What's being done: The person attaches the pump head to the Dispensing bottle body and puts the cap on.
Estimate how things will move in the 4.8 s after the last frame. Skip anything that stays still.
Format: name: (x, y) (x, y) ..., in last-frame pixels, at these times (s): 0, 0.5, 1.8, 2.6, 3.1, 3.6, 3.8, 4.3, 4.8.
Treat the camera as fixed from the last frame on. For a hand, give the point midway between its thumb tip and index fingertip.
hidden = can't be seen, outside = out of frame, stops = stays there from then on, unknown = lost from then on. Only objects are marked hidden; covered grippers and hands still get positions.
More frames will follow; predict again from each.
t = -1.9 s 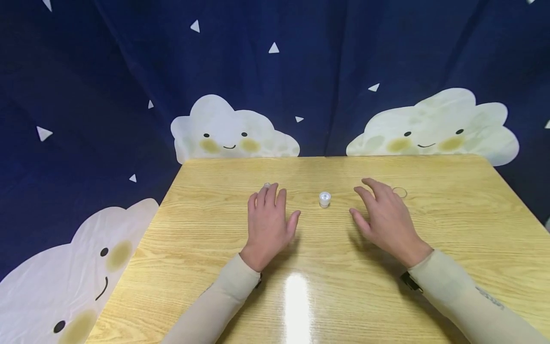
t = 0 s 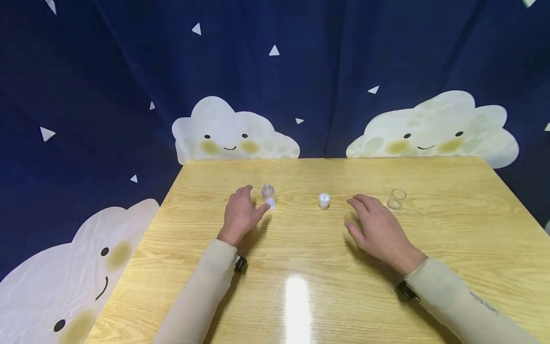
left hand: (262, 196) (267, 196) (269, 200) (273, 203) (272, 202) (274, 198) stops

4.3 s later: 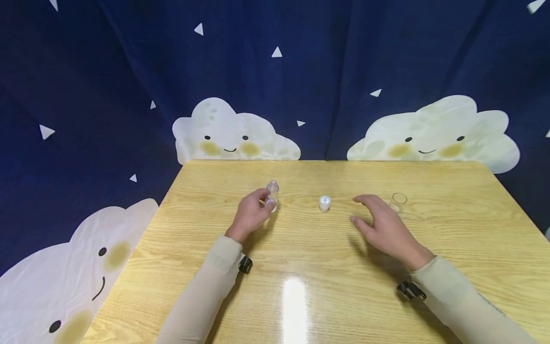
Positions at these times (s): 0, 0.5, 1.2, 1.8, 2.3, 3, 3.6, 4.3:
clear dispensing bottle body: (272, 195) (272, 195) (276, 194) (286, 197) (293, 202) stops
left hand: (275, 197) (275, 198) (280, 196) (287, 200) (294, 205) stops
right hand: (355, 207) (356, 209) (358, 211) (355, 211) (354, 211) (352, 209) (350, 203) (341, 197)

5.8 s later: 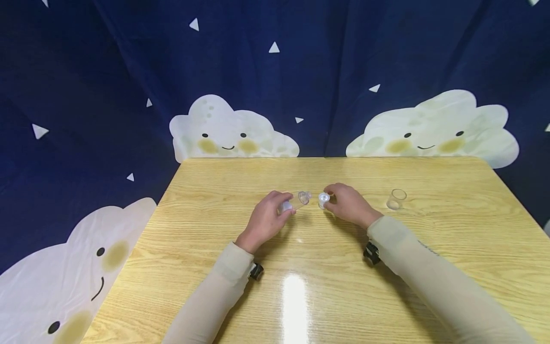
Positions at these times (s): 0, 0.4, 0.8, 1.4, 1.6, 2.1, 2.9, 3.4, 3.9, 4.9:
white pump head: (324, 200) (324, 199) (327, 200) (331, 198) (331, 197) (337, 196) (347, 197) (346, 200) (347, 196) (349, 193)
right hand: (327, 198) (326, 200) (329, 201) (332, 198) (332, 198) (338, 196) (348, 198) (347, 199) (348, 196) (348, 194)

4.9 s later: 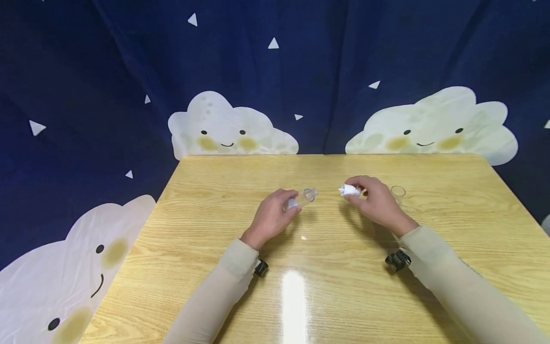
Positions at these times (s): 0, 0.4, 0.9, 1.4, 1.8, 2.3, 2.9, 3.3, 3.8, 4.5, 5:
clear dispensing bottle body: (302, 199) (302, 199) (305, 199) (308, 200) (309, 201) (310, 202) (312, 204) stops
white pump head: (349, 190) (345, 191) (345, 192) (346, 192) (340, 193) (334, 195) (332, 198) (332, 201) stops
left hand: (302, 201) (303, 201) (305, 200) (308, 201) (309, 203) (310, 204) (313, 205) (314, 206) stops
right hand: (347, 191) (343, 192) (342, 193) (342, 192) (337, 194) (332, 196) (331, 198) (332, 200) (333, 202) stops

